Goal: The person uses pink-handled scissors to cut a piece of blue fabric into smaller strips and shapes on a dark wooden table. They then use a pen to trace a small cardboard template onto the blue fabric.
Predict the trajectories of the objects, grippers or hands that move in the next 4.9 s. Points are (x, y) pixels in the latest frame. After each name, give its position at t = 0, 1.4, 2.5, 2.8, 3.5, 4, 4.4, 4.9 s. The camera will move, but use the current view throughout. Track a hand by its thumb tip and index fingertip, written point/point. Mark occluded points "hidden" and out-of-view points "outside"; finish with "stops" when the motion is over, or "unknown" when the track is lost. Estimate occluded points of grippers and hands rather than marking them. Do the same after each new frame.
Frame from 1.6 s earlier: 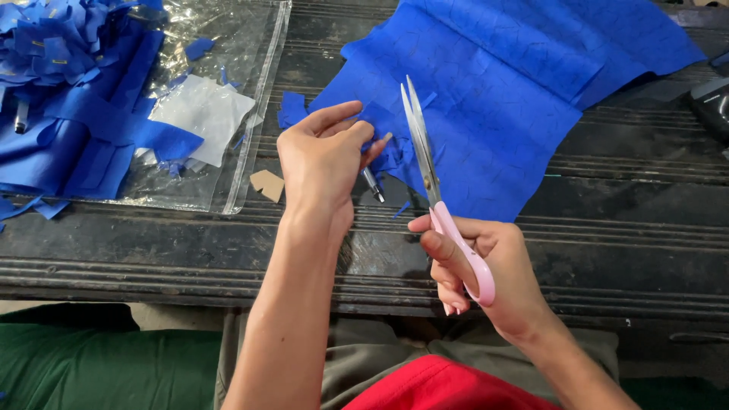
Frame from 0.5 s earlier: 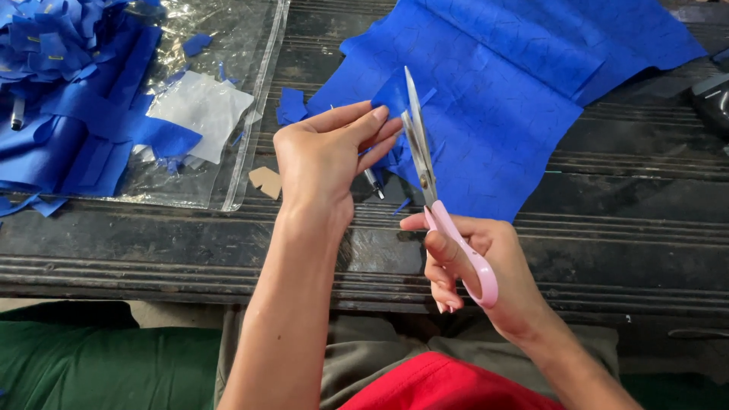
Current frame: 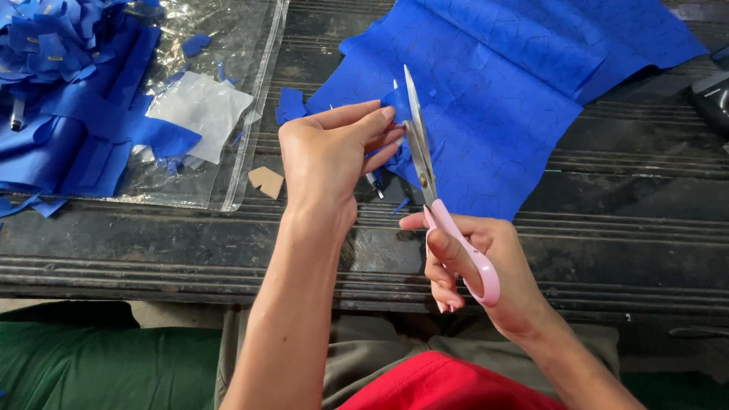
pink-handled scissors: (431, 196) (434, 194) (432, 194) (432, 195) (433, 195) (443, 187) (508, 90) (497, 93)
small blue fabric piece: (395, 104) (400, 113) (403, 111) (404, 110) (401, 110) (389, 82) (431, 118) (390, 112)
left hand: (392, 110)/(390, 108) (404, 118)/(394, 114) (400, 105)/(399, 106) (404, 108)/(400, 107) (400, 108)/(396, 108) (375, 84)/(373, 87) (415, 111)/(413, 111) (377, 102)/(388, 117)
right hand: (429, 230)/(401, 229) (427, 226)/(409, 231) (428, 230)/(402, 229) (428, 231)/(402, 229) (427, 227)/(410, 235) (432, 230)/(414, 220) (453, 135)/(464, 111) (440, 138)/(458, 118)

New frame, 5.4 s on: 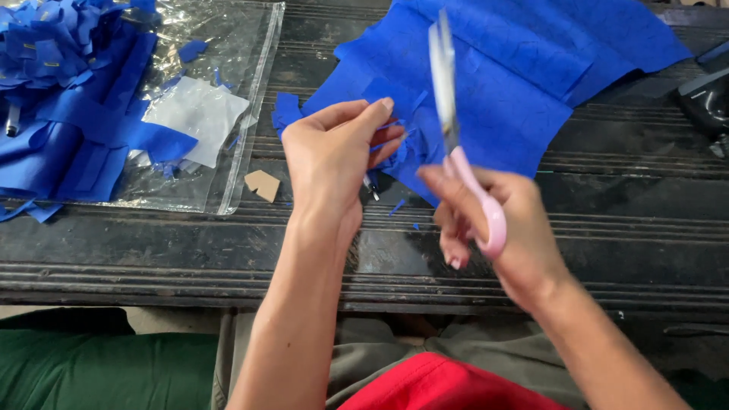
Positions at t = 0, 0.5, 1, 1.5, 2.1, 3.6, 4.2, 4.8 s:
pink-handled scissors: (453, 143) (427, 178) (430, 177) (432, 179) (430, 179) (441, 176) (432, 181) (433, 180)
small blue fabric piece: (385, 96) (389, 90) (396, 90) (398, 91) (394, 89) (385, 90) (385, 84) (399, 87)
left hand: (391, 99)/(379, 107) (393, 91)/(389, 98) (398, 90)/(394, 98) (402, 94)/(397, 101) (397, 91)/(395, 100) (390, 94)/(390, 102) (389, 90)/(386, 96) (402, 90)/(399, 96)
right hand: (424, 177)/(441, 212) (421, 205)/(393, 202) (430, 203)/(396, 202) (429, 206)/(399, 205) (427, 210)/(398, 207) (427, 200)/(410, 211) (425, 212)/(400, 213) (429, 212)/(400, 210)

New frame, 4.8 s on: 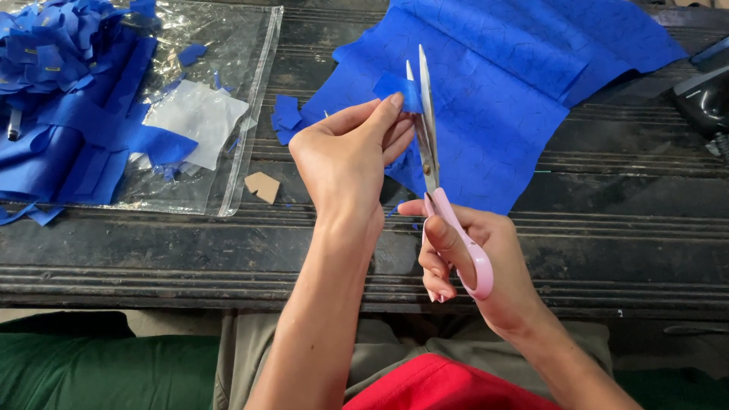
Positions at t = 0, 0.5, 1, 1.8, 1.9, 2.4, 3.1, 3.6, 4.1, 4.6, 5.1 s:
pink-handled scissors: (432, 184) (434, 185) (431, 185) (450, 175) (451, 174) (449, 175) (455, 170) (433, 168) (429, 172) (432, 171) (502, 144)
small blue fabric piece: (398, 92) (398, 92) (395, 93) (368, 99) (351, 107) (290, 108) stops
black and clear pen: (370, 192) (370, 192) (370, 192) (370, 192) (370, 192) (370, 192) (347, 155) (308, 124) (228, 123) (227, 144) (227, 160)
left hand: (400, 95)/(397, 101) (401, 94)/(398, 101) (400, 95)/(397, 102) (368, 103)/(362, 110) (353, 110)/(344, 110) (283, 115)/(275, 106) (360, 158)/(353, 145) (316, 148)/(311, 119) (234, 142)/(221, 118) (259, 131)/(244, 118) (404, 166)/(403, 149)
right hand: (428, 216)/(399, 214) (430, 213)/(405, 220) (424, 211)/(406, 224) (434, 206)/(417, 205) (437, 204)/(418, 206) (426, 208)/(419, 205) (425, 211)/(424, 199) (406, 210)/(407, 201) (401, 215)/(403, 205) (402, 219)/(413, 198) (460, 189)/(486, 165)

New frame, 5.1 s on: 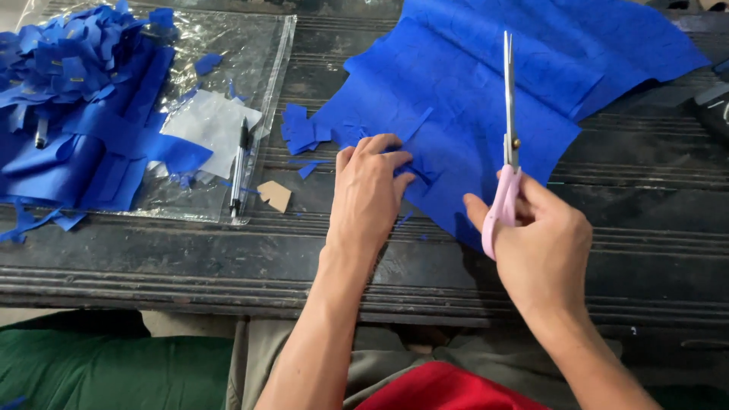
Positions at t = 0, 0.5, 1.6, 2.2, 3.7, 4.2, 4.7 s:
pink-handled scissors: (510, 157) (477, 153) (500, 139) (503, 130) (486, 121) (531, 118) (560, 96)
large blue fabric sheet: (501, 93) (501, 93) (500, 89) (511, 97) (525, 93) (547, 93) (540, 102)
left hand: (412, 175)/(411, 158) (421, 174)/(424, 146) (384, 173)/(389, 138) (432, 137)/(411, 141) (378, 141)/(364, 121) (417, 156)/(404, 141) (405, 157)/(385, 152)
right hand: (467, 201)/(494, 177) (454, 208)/(477, 181) (469, 190)/(503, 161) (453, 180)/(480, 177) (457, 165)/(500, 140) (494, 162)/(542, 143) (506, 157)/(552, 131)

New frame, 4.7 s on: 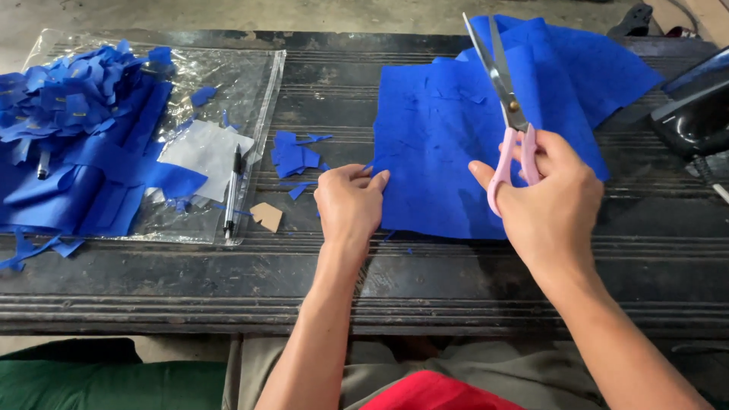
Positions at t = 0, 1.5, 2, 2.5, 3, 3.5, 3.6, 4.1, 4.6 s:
pink-handled scissors: (516, 117) (478, 165) (478, 162) (479, 164) (474, 162) (474, 159) stops
left hand: (387, 174)/(369, 171) (412, 155)/(403, 132) (366, 156)/(383, 164) (405, 151)/(419, 120) (361, 171)/(363, 185) (355, 180)/(366, 176) (370, 175)/(386, 140) (367, 162)/(361, 177) (387, 198)/(366, 201)
right hand: (475, 172)/(512, 147) (440, 214)/(478, 183) (441, 214)/(480, 185) (449, 217)/(479, 186) (447, 215)/(476, 185) (444, 211)/(476, 181) (445, 212)/(477, 183) (462, 215)/(472, 183) (443, 210)/(473, 176)

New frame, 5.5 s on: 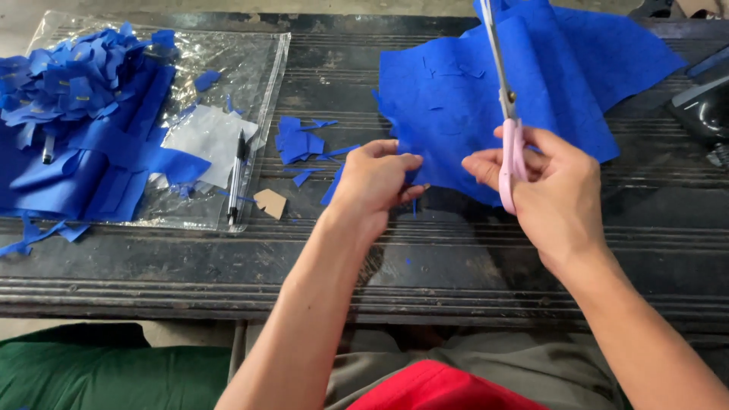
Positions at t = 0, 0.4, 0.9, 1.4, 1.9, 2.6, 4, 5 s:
pink-handled scissors: (509, 112) (457, 184) (465, 224) (443, 220) (441, 210) (449, 204) (447, 211) (450, 216)
left hand: (421, 157)/(417, 151) (415, 94)/(406, 93) (402, 125)/(386, 122) (396, 163)/(393, 170) (402, 159)/(398, 169) (403, 153)/(403, 161) (402, 163)/(398, 171) (401, 167)/(396, 173)
right hand: (466, 163)/(488, 136) (505, 236)/(440, 229) (520, 242)/(459, 276) (454, 226)/(422, 258) (452, 216)/(418, 249) (457, 206)/(429, 244) (449, 227)/(444, 260) (462, 221)/(442, 267)

